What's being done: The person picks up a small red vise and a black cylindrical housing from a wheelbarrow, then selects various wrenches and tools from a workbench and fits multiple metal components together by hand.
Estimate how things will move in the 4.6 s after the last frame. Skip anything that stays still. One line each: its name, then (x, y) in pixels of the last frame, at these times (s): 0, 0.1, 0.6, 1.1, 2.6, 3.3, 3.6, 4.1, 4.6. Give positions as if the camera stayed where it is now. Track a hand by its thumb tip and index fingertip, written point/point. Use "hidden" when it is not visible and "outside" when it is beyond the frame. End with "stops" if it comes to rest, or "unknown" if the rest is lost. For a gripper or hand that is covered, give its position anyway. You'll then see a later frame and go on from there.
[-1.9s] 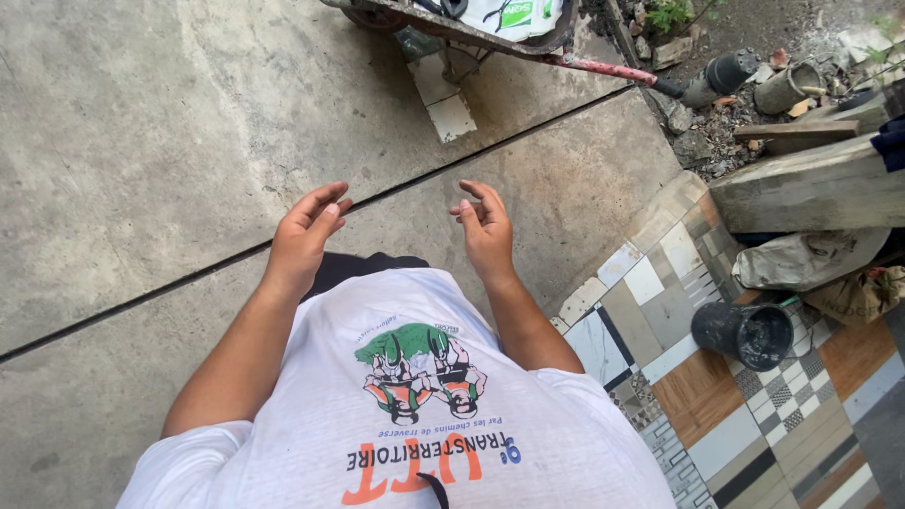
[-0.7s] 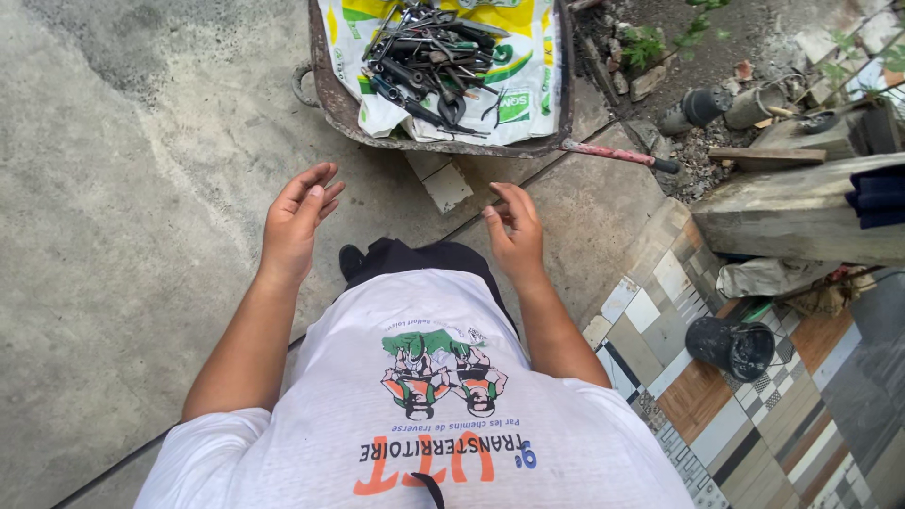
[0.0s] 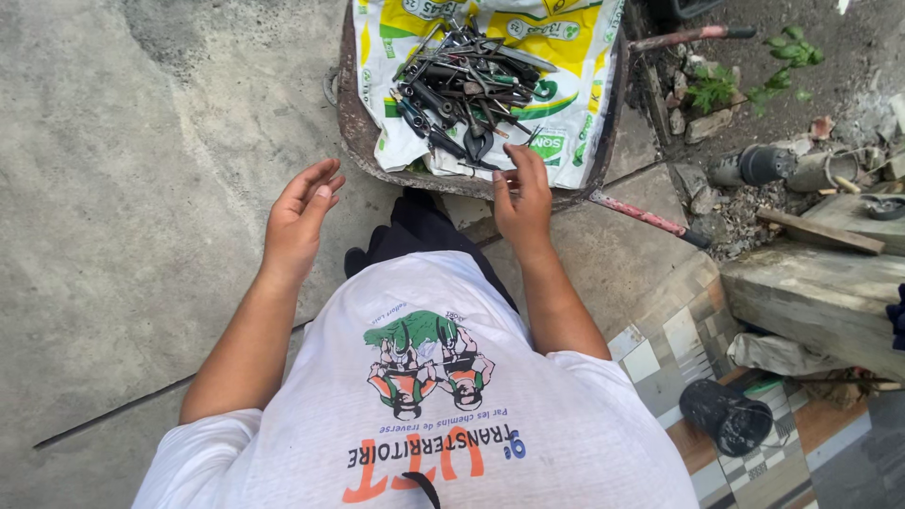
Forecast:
short black cylindrical housing with mounting lugs: (431, 100) (431, 100) (431, 100) (432, 104) (354, 321) outside outside outside outside
left hand: (326, 188)/(329, 162) (347, 172)/(350, 148) (445, 132)/(446, 124) (444, 122)/(437, 130) (353, 343)/(342, 323) outside outside outside outside
right hand: (498, 171)/(509, 144) (496, 167)/(507, 138) (476, 134)/(480, 113) (448, 128)/(454, 109) (384, 315)/(379, 301) outside outside outside outside

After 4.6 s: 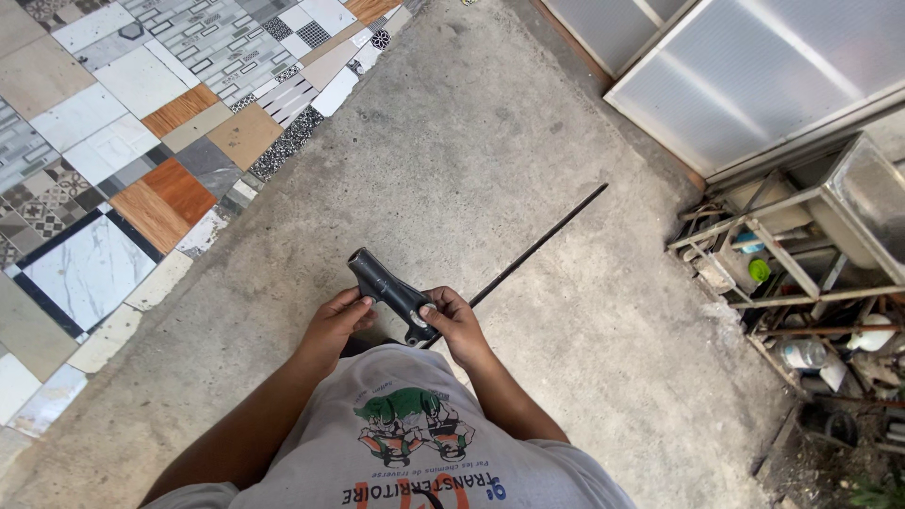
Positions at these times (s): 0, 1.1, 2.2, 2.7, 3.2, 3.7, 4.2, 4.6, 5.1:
short black cylindrical housing with mounting lugs: (392, 290) (337, 151) outside outside outside outside outside outside outside
left hand: (364, 301)/(375, 293) (313, 160)/(327, 156) outside outside outside outside outside outside outside
right hand: (424, 309)/(421, 303) (369, 168)/(374, 163) outside outside outside outside outside outside outside

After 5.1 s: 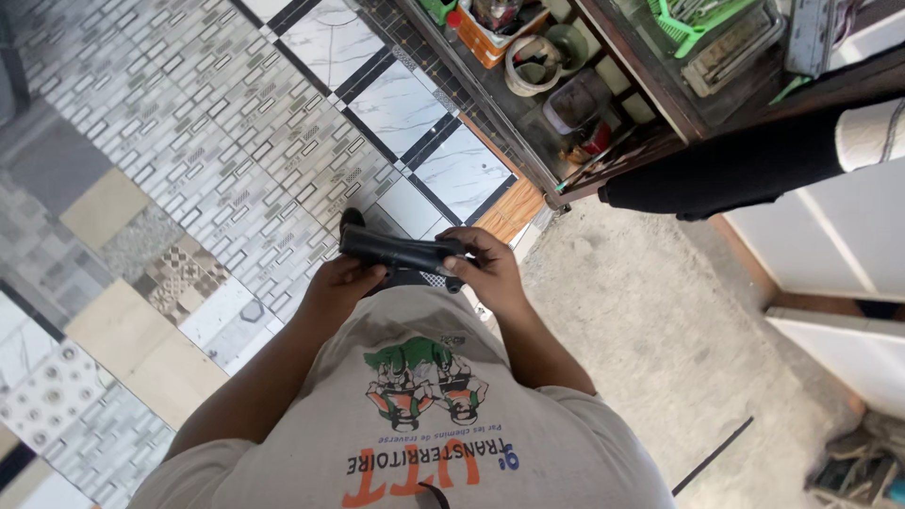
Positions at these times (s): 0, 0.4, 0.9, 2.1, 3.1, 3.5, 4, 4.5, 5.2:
short black cylindrical housing with mounting lugs: (400, 253) (332, 125) (286, 30) outside outside outside outside outside outside
left hand: (379, 271)/(380, 271) (315, 147)/(321, 144) (259, 45)/(270, 47) outside outside outside outside outside outside
right hand: (446, 260)/(443, 245) (364, 129)/(373, 110) (330, 44)/(337, 35) outside outside outside outside outside outside

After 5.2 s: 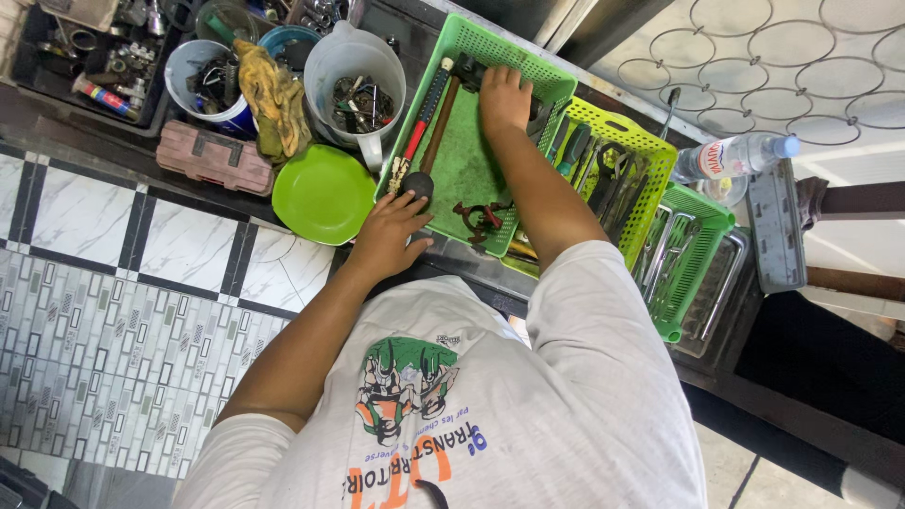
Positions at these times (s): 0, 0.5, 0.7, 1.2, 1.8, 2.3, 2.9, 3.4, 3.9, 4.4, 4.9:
left hand: (428, 243)/(430, 218) (406, 260)/(414, 231) (393, 255)/(401, 225) (433, 299)/(459, 274) (464, 381)/(485, 352) outside outside outside outside outside outside
right hand: (493, 91)/(496, 71) (477, 190)/(496, 154) (476, 250)/(500, 215) (457, 322)/(492, 299) (480, 392)/(517, 373) outside outside outside outside outside outside

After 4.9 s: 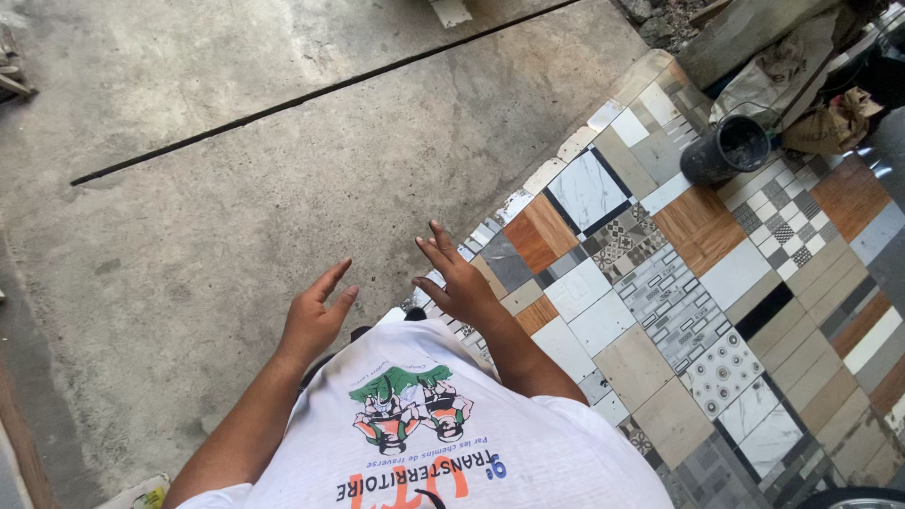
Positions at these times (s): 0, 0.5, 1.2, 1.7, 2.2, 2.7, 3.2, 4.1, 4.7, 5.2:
left hand: (355, 290)/(346, 261) (410, 214)/(409, 192) (405, 22)/(409, 19) outside outside outside outside outside outside outside
right hand: (413, 284)/(417, 241) (461, 227)/(464, 199) (439, 39)/(446, 13) outside outside outside outside outside outside outside

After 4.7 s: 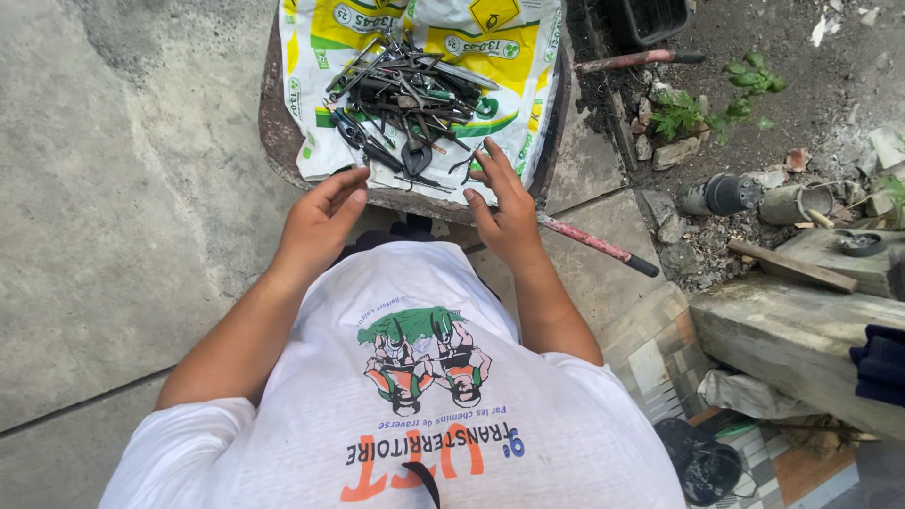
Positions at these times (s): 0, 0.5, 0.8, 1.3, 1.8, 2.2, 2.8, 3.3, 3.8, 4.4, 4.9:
long black cylindrical housing with one eyelet: (445, 81) (445, 81) (445, 81) (445, 81) (457, 88) (462, 84) (457, 138) (426, 252) (454, 473) outside outside
left hand: (362, 197)/(367, 175) (377, 137)/(380, 120) (396, 113)/(402, 107) (434, 126)/(431, 126) (460, 115)/(454, 102) (429, 128)/(431, 137) (389, 89)/(430, 123) (409, 190)/(443, 203) (456, 414)/(480, 415) outside outside
right hand: (467, 192)/(478, 154) (499, 157)/(510, 123) (488, 149)/(496, 121) (472, 121)/(476, 116) (463, 96)/(469, 94) (471, 125)/(483, 132) (466, 208)/(467, 219) (466, 355)/(442, 323) outside outside outside

